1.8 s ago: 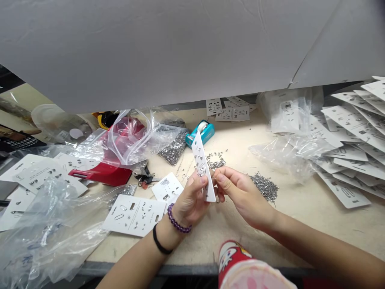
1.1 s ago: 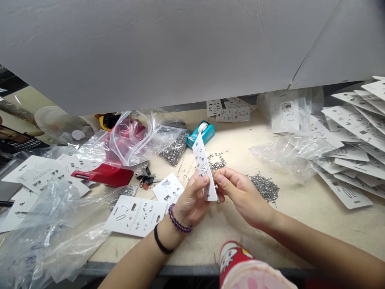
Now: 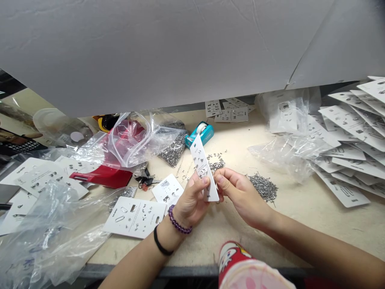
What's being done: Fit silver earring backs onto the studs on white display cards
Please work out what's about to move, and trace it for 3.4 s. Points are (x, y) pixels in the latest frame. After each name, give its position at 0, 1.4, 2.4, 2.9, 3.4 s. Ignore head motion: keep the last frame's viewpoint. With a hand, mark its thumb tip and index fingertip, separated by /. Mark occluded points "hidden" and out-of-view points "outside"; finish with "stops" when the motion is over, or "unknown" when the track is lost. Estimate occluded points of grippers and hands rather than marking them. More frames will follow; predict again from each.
white earring display card: (204, 168) (208, 170) (163, 152) (193, 161) (202, 166)
left hand: (212, 178)/(215, 176) (214, 179)/(219, 177) (180, 166)/(180, 153) (201, 174)/(203, 171) (211, 182)/(214, 181)
right hand: (214, 174)/(214, 185) (215, 182)/(216, 188) (210, 179)/(210, 181) (223, 167)/(221, 170) (215, 180)/(214, 185)

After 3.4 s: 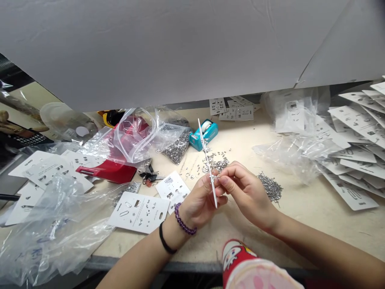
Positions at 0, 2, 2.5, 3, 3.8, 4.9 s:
white earring display card: (208, 164) (245, 149) hidden hidden hidden outside
white earring display card: (236, 113) (236, 113) (236, 113) (236, 113) (234, 115) (213, 158)
left hand: (218, 180)/(219, 179) (222, 175)/(221, 171) (217, 172)/(217, 170) (214, 172)/(213, 169) (214, 172)/(213, 169) (223, 176)/(225, 168)
right hand: (221, 178)/(220, 183) (268, 162)/(260, 150) unknown

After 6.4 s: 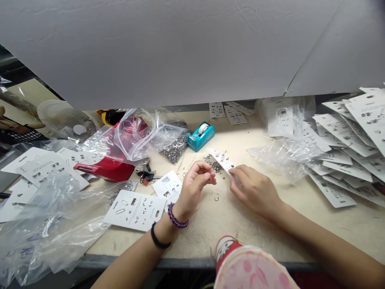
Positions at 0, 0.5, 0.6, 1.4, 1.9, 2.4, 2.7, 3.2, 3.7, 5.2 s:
white earring display card: (224, 162) (214, 163) (207, 160) (210, 157) (221, 162) (222, 164) (219, 166) (205, 160) (196, 157) (207, 165)
left hand: (211, 174)/(211, 171) (220, 175)/(220, 167) (216, 171)/(212, 162) (212, 174)/(210, 165) (218, 182)/(217, 173) (218, 182)/(218, 172) (225, 184)/(215, 167) (218, 174)/(212, 162) (203, 166)/(200, 163) (212, 176)/(213, 173)
right hand: (235, 178)/(231, 174) (243, 167)/(235, 164) (247, 163)/(240, 161) (240, 173)/(239, 176) (239, 176)/(238, 173) (236, 175)/(237, 167) (232, 180)/(232, 167) (233, 169)/(227, 167) (233, 167)/(233, 171) (221, 172)/(218, 174)

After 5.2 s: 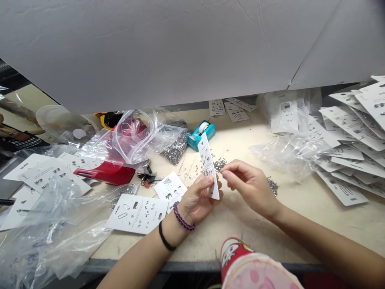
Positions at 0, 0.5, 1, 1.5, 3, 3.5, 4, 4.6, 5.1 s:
white earring display card: (208, 165) (208, 166) (209, 168) (209, 168) (206, 157) (209, 160) (209, 161) (214, 164) (204, 158)
left hand: (214, 177)/(215, 174) (216, 180)/(217, 174) (220, 182)/(220, 174) (219, 182)/(220, 174) (201, 160)/(207, 157) (199, 160)/(211, 157) (201, 161)/(211, 158) (209, 178)/(212, 162) (205, 178)/(204, 156)
right hand: (223, 173)/(220, 175) (222, 179)/(219, 181) (222, 180)/(218, 181) (222, 179)/(219, 182) (259, 168)/(259, 174) (257, 162)/(258, 168) (256, 165)/(256, 170) (249, 164)/(248, 169) (240, 172)/(237, 174)

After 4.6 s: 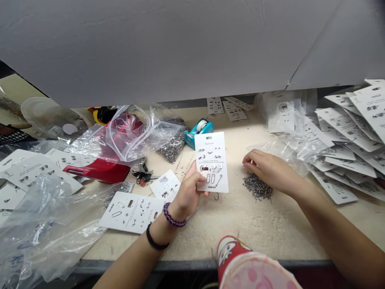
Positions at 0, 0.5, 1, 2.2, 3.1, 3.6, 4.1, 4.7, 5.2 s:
white earring display card: (212, 162) (202, 156) (199, 156) (225, 158) (221, 161) (191, 139) (199, 143) (201, 144) (207, 149)
left hand: (207, 176)/(210, 161) (203, 177)/(202, 154) (201, 175)/(198, 154) (223, 180)/(225, 168) (224, 176)/(222, 163) (196, 158)/(193, 149) (199, 158)/(199, 152) (198, 160)/(199, 153) (200, 162)/(202, 158)
right hand: (246, 163)/(246, 168) (238, 170)/(234, 173) (233, 180)/(232, 181) (223, 181)/(223, 177) (243, 169)/(245, 173) (231, 161)/(227, 163) (230, 163)/(228, 166) (234, 168)/(232, 169) (236, 171)/(231, 174)

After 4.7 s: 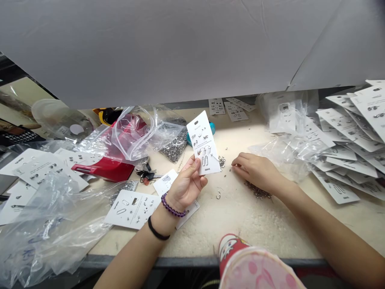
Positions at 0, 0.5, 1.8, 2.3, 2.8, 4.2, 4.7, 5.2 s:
white earring display card: (203, 144) (209, 149) (212, 166) (216, 172) (220, 174) (135, 136) (158, 137) (176, 143)
left hand: (201, 159)/(201, 153) (202, 161)/(204, 158) (223, 182)/(220, 176) (224, 185)/(220, 176) (226, 185)/(223, 177) (159, 152)/(156, 146) (176, 157)/(172, 149) (190, 162)/(187, 154)
right hand: (235, 167)/(234, 169) (238, 170)/(233, 174) (222, 178)/(218, 179) (224, 179)/(222, 182) (224, 181)/(223, 186) (313, 163)/(318, 162) (278, 154)/(285, 162) (300, 166)/(302, 169)

